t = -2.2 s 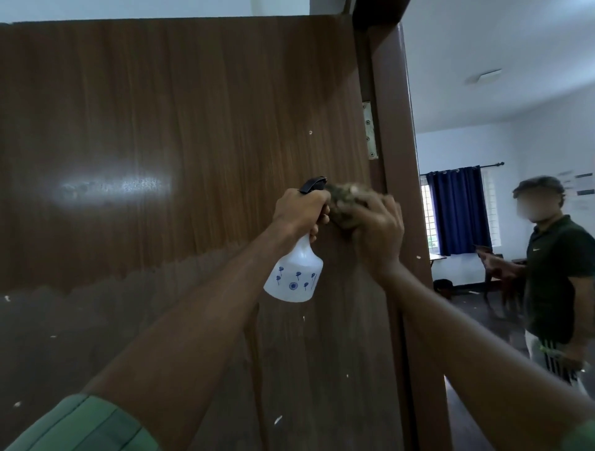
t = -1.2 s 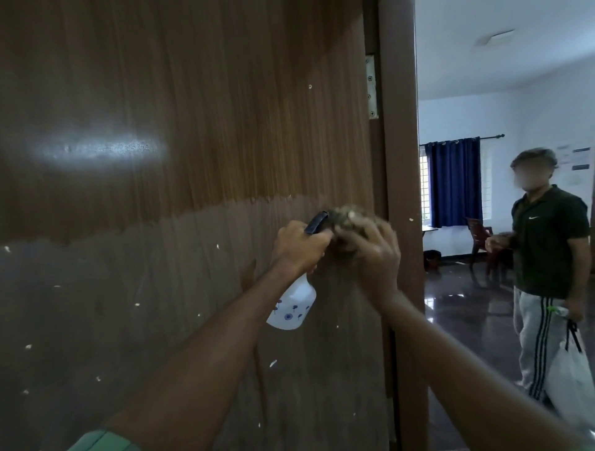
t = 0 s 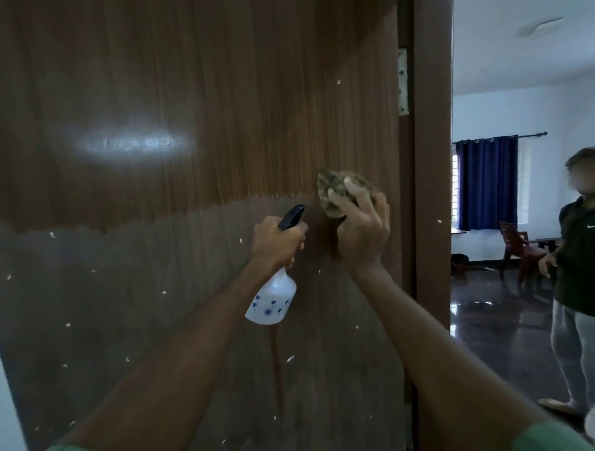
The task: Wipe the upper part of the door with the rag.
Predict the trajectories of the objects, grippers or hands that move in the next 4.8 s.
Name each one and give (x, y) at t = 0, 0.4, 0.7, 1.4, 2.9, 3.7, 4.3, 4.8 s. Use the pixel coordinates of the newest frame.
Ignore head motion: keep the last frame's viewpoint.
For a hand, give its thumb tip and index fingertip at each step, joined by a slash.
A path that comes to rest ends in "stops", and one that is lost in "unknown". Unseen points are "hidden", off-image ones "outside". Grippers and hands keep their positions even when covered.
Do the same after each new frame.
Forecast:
white spray bottle with black nozzle: (276, 281) (263, 279) (243, 287) (199, 284) (109, 320) (66, 315) (24, 325) outside
olive striped rag: (341, 192) (318, 190) (296, 216) (260, 246) (184, 205) (134, 272) (90, 220) (54, 214)
left hand: (301, 228)/(302, 243) (287, 225)/(287, 239) (267, 232)/(269, 248) (224, 229)/(223, 245) (143, 263)/(131, 283) (101, 253)/(98, 273) (59, 265)/(54, 283) (19, 257)/(26, 276)
right hand: (350, 201)/(337, 193) (326, 196)/(315, 188) (304, 216)/(295, 214) (265, 249)/(255, 244) (203, 221)/(185, 200) (125, 280)/(123, 275) (109, 227)/(89, 215) (69, 219)/(52, 210)

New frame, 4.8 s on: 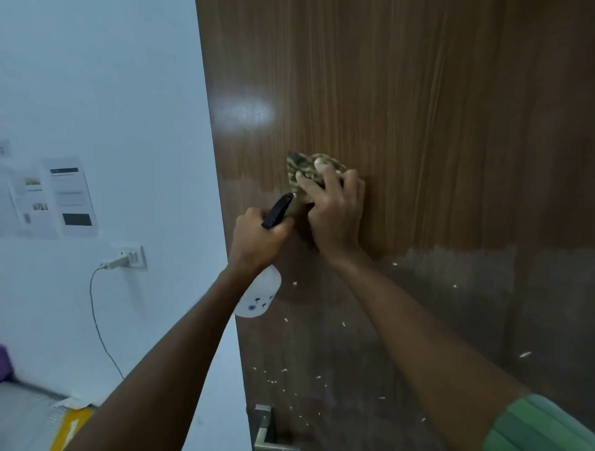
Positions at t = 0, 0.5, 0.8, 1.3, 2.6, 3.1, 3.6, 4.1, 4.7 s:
white spray bottle with black nozzle: (263, 276) (224, 273) (211, 267) (190, 267) (196, 334) (186, 322) (205, 323) (228, 316) (255, 320)
olive striped rag: (311, 174) (279, 198) (264, 174) (238, 194) (241, 211) (228, 259) (257, 248) (287, 249) (312, 305)
left hand: (292, 216)/(281, 234) (250, 213)/(246, 231) (240, 207)/(236, 228) (210, 209)/(209, 229) (230, 283)/(221, 300) (206, 266)/(206, 287) (227, 268)/(229, 286) (253, 262)/(252, 279) (281, 268)/(278, 285)
right hand: (325, 180)/(308, 170) (292, 211)/(271, 196) (280, 184)/(261, 169) (248, 204)/(230, 192) (257, 219)/(240, 204) (235, 258)/(230, 253) (267, 253)/(256, 245) (297, 253)/(283, 245) (309, 311)/(305, 305)

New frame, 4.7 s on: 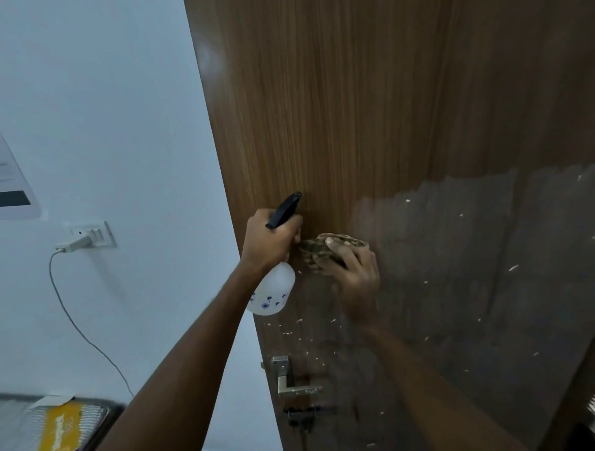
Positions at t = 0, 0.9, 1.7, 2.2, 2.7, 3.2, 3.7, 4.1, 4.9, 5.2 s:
white spray bottle with black nozzle: (277, 274) (326, 277) (373, 265) (404, 261) (419, 254) (445, 253) (475, 247) (488, 244) (522, 243) (536, 243)
olive striped rag: (328, 252) (376, 237) (419, 242) (438, 227) (467, 202) (505, 166) (527, 165) (539, 163) (572, 193) (572, 224)
left hand: (296, 217)/(296, 235) (344, 222)/(342, 240) (391, 209)/(393, 227) (417, 206)/(421, 222) (436, 200)/(439, 219) (466, 199)/(465, 218) (490, 193)/(496, 208) (503, 190)/(509, 206) (538, 190)/(547, 204) (552, 190)/(561, 205)
right hand: (325, 258)/(322, 253) (379, 237)/(374, 237) (422, 245)/(414, 241) (442, 231)/(437, 226) (477, 208)/(468, 204) (524, 173)/(503, 168) (541, 174)/(524, 168) (553, 168)/(538, 166) (586, 193)/(567, 197) (570, 230)/(565, 227)

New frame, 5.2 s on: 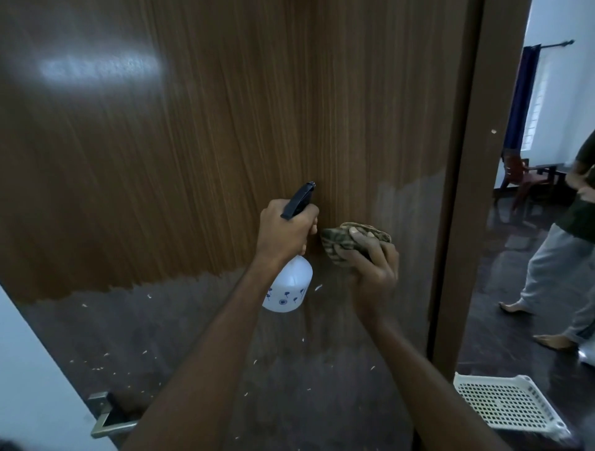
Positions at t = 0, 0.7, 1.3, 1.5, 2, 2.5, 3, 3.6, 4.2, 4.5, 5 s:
white spray bottle with black nozzle: (291, 268) (332, 267) (367, 249) (375, 245) (378, 256) (374, 288) (371, 334) (372, 326) (346, 327) (330, 333) (301, 339)
olive striped rag: (351, 243) (390, 184) (414, 225) (430, 171) (433, 183) (424, 250) (424, 224) (407, 245) (373, 297) (357, 251) (331, 268)
left hand: (311, 211)/(314, 227) (350, 212)/(354, 228) (390, 193)/(395, 207) (400, 187)/(403, 202) (399, 199)/(401, 216) (391, 237)/(393, 254) (396, 289)/(389, 306) (380, 273)/(372, 292) (351, 271)/(345, 291) (335, 275)/(328, 296) (305, 282)/(297, 303)
right hand: (348, 249)/(345, 246) (405, 190)/(387, 191) (415, 231)/(411, 228) (440, 171)/(433, 171) (437, 186)/(430, 183) (421, 253)/(422, 247) (443, 232)/(423, 223) (415, 247)/(406, 245) (368, 300)/(365, 299) (358, 256)/(354, 252) (335, 271)/(328, 269)

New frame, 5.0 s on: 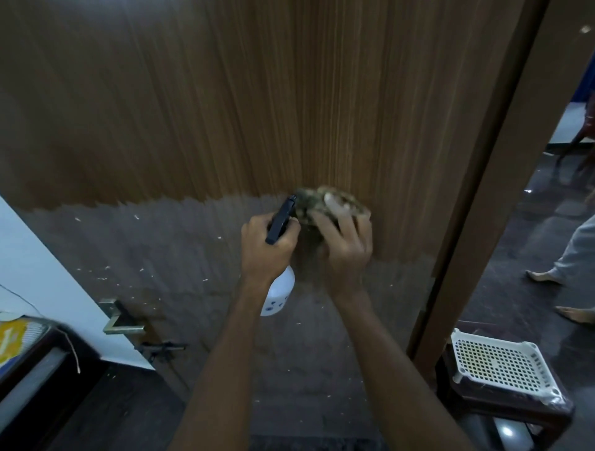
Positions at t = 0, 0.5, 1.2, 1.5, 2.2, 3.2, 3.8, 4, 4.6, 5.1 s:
white spray bottle with black nozzle: (280, 278) (249, 278) (209, 278) (189, 275) (154, 280) (93, 283) (67, 288) (47, 291) (24, 291) outside
olive striped rag: (323, 207) (295, 236) (249, 196) (243, 234) (204, 229) (153, 240) (111, 203) (122, 250) (63, 209) (55, 223)
left hand: (291, 220)/(282, 241) (259, 221)/(254, 241) (221, 222)/(211, 245) (198, 219)/(196, 241) (168, 229)/(160, 249) (105, 230)/(105, 252) (83, 237)/(77, 259) (63, 239)/(67, 262) (45, 242)/(33, 261) (26, 246)/(6, 264)
right hand: (327, 212)/(320, 209) (301, 240)/(290, 227) (271, 202)/(252, 183) (247, 237)/(234, 224) (207, 231)/(192, 216) (154, 240)/(146, 232) (135, 211)/(108, 192) (126, 256)/(113, 242) (86, 212)/(59, 196) (75, 227)/(48, 211)

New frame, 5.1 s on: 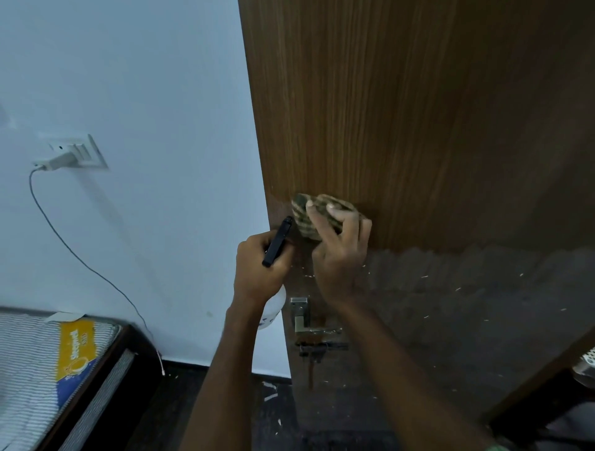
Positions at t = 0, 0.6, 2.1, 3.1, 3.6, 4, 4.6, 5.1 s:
white spray bottle with black nozzle: (275, 294) (246, 292) (249, 321) (281, 324) (305, 320) (331, 323) (349, 320) (376, 320)
olive striped rag: (319, 215) (296, 236) (284, 250) (321, 293) (342, 296) (367, 297) (396, 261) (417, 257)
left hand: (287, 241)/(283, 261) (261, 238)/(259, 258) (263, 272)/(261, 290) (299, 277)/(299, 291) (324, 270)/(320, 287) (354, 273)/(350, 290) (370, 271)/(364, 290) (396, 272)/(386, 291)
right hand: (338, 219)/(319, 202) (296, 237)/(286, 223) (283, 252)/(281, 240) (326, 294)/(322, 282) (342, 298)/(337, 290) (369, 302)/(357, 291) (406, 262)/(392, 255) (426, 260)/(414, 251)

